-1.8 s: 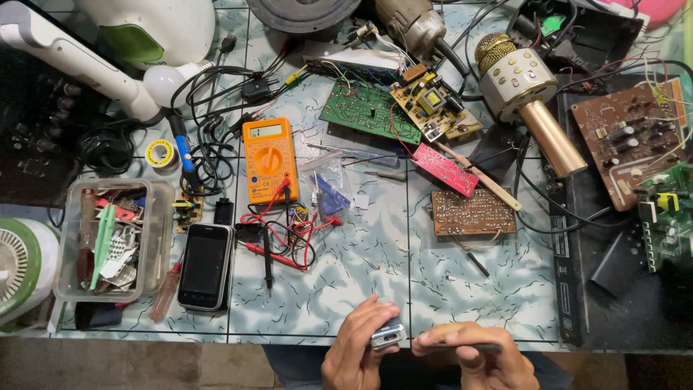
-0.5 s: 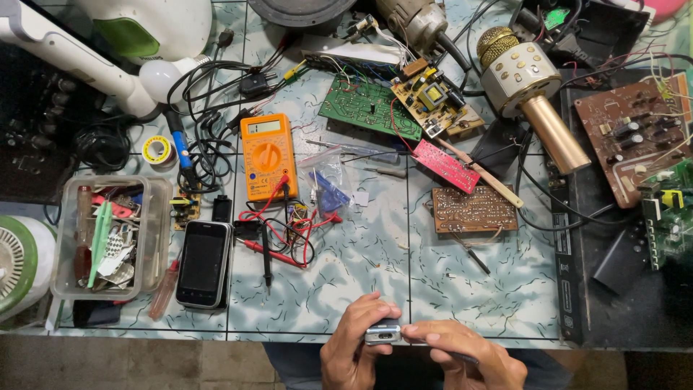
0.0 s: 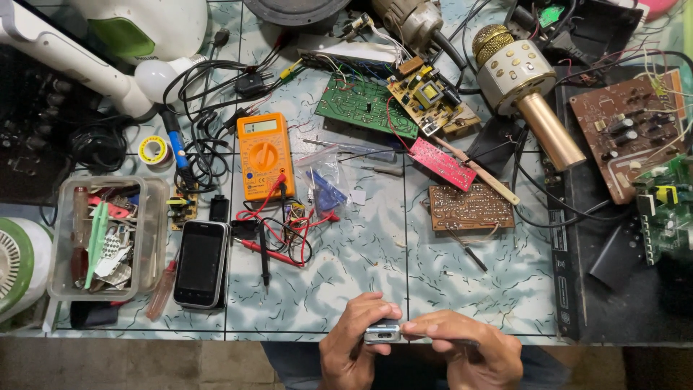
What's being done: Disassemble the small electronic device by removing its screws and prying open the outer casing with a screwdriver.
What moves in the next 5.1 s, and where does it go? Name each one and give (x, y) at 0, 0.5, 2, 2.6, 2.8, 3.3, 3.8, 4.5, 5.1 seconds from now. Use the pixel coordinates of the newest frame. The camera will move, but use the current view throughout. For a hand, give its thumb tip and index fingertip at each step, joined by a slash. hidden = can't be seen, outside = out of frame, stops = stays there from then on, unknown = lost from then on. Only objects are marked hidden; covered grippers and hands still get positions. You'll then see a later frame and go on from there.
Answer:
small blue-gray electronic device: (381, 331) (382, 328) (387, 322) (396, 324) stops
thin dark-handled screwdriver: (446, 340) (434, 353) (406, 333) (413, 331) (414, 334) (409, 331) (409, 331) (416, 332) (415, 344)
left hand: (383, 345)/(390, 312) (377, 336)/(397, 303) (398, 331)/(396, 298) (411, 337)/(397, 306) (411, 337)/(399, 308) (409, 338)/(390, 308) (411, 338)/(392, 308) (415, 334)/(397, 301) (405, 338)/(403, 304)
right hand: (441, 340)/(430, 332) (433, 355)/(427, 349) (419, 342)/(412, 331) (423, 342)/(421, 343) (426, 339)/(426, 346) (425, 340)/(433, 338) (423, 335)/(430, 339) (431, 343)/(422, 331) (431, 351)/(425, 349)

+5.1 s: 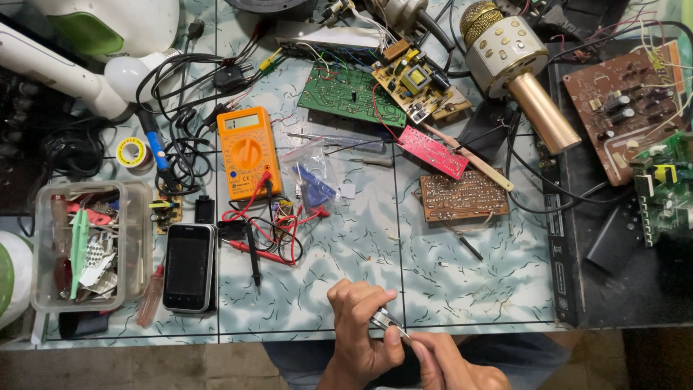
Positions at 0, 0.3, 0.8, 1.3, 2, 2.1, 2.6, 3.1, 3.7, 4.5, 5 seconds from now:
small blue-gray electronic device: (383, 320) (383, 320) (387, 319) (380, 318) (371, 310) (371, 311) (367, 309) (371, 310) (363, 306) (352, 291) (344, 290)
thin dark-handled screwdriver: (406, 335) (405, 334) (405, 329) (396, 323) (391, 318) (393, 323) (394, 330) (395, 324) (385, 314) (371, 304) hidden
left hand: (392, 330)/(391, 296) (392, 329)/(391, 295) (397, 326)/(394, 298) (391, 326)/(391, 298) (381, 318)/(384, 292) (380, 320)/(383, 292) (376, 317)/(377, 290) (381, 318)/(380, 292) (368, 313)/(371, 288) (348, 297)/(357, 274) (342, 296)/(351, 274)
right hand: (422, 341)/(416, 339) (425, 342)/(414, 335) (403, 333)/(408, 338) (419, 351)/(422, 340) (403, 361)/(415, 342) (409, 335)/(407, 331) (409, 340)/(401, 328) (401, 334)/(406, 321) (428, 331)/(406, 331) (394, 311)/(375, 299) (374, 314)/(366, 301)

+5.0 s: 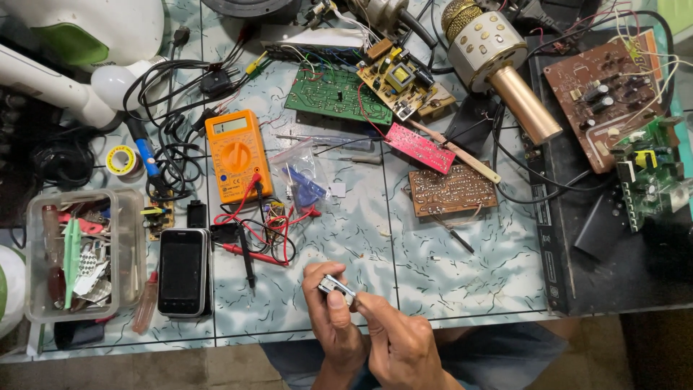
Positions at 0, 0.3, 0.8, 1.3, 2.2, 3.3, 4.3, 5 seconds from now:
small blue-gray electronic device: (336, 288) (336, 290) (333, 295) (332, 304) (336, 308) (331, 315) (334, 313) (336, 310)
left hand: (333, 295)/(343, 272) (332, 298)/(341, 274) (330, 304)/(338, 282) (328, 310)/(338, 291) (327, 315)/(341, 298) (326, 322)/(339, 305) (328, 321)/(340, 307) (332, 316)/(342, 301)
right hand: (366, 312)/(359, 298) (367, 315)/(358, 299) (360, 317)/(354, 332) (355, 324)/(350, 341) (356, 331)/(348, 344) (355, 326)/(357, 355) (360, 316)/(361, 348) (380, 334)/(365, 319)

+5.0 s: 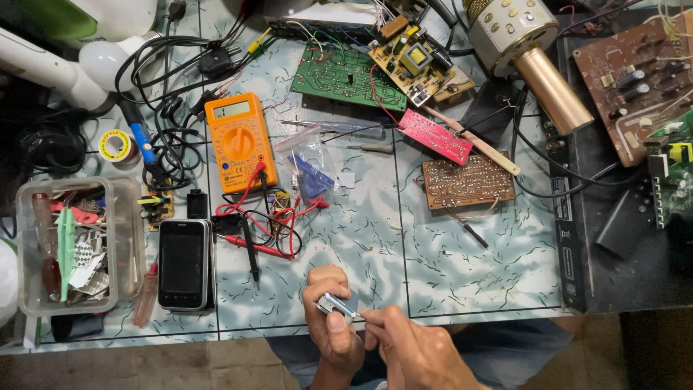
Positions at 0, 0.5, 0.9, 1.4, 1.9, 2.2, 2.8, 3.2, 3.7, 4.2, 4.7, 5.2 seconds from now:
small blue-gray electronic device: (338, 305) (333, 298) (337, 295) (339, 296) (341, 298) (339, 302) (349, 299) (347, 302) (373, 307) (410, 256) (465, 217) (452, 226)
thin dark-handled screwdriver: (360, 320) (355, 307) (360, 306) (361, 309) (359, 312) (358, 314) (364, 314) (369, 315) (401, 301) (463, 250) hidden hidden
left hand: (333, 312)/(344, 296) (324, 305)/(336, 287) (332, 305)/(339, 284) (335, 306)/(342, 285) (336, 308)/(344, 292) (335, 311)/(344, 292) (345, 307)/(351, 285) (345, 312)/(352, 291) (395, 317)/(372, 295) (420, 286)/(420, 231) (453, 233)/(478, 185) (459, 241)/(475, 191)
right hand: (383, 329)/(367, 315) (372, 312)/(364, 309) (379, 315)/(366, 300) (379, 317)/(364, 307) (371, 326)/(366, 309) (384, 324)/(371, 313) (376, 313)/(374, 300) (387, 321)/(382, 318) (413, 296)/(404, 295) (478, 251)/(467, 244) (473, 238)/(475, 200) (461, 245)/(468, 211)

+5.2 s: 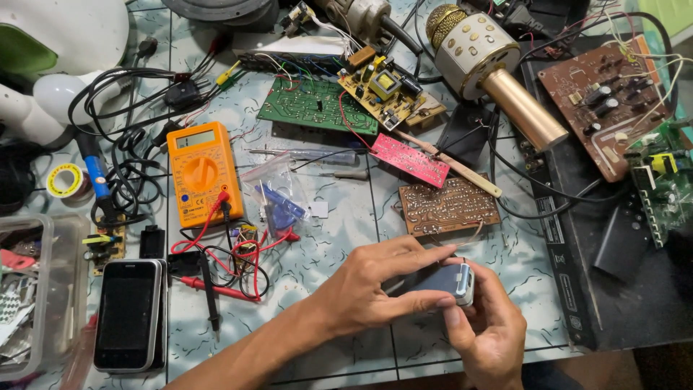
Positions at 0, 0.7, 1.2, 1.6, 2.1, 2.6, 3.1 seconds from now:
small blue-gray electronic device: (435, 284) (426, 293) (429, 288) (422, 272) (417, 273) (414, 276) (412, 276)
thin dark-handled screwdriver: hidden hidden hidden hidden (501, 298) (470, 289) (454, 288)
left hand: (442, 304)/(454, 249) (435, 313)/(449, 267) (439, 306)/(446, 258) (422, 308)/(436, 256) (422, 303)/(433, 260) (421, 305)/(431, 266) (419, 304)/(428, 269)
right hand: (448, 303)/(453, 264) (430, 312)/(443, 271) (436, 308)/(449, 264) (459, 284)/(452, 241) (501, 303)/(493, 286) (494, 291)/(474, 281) (517, 306)/(465, 285)

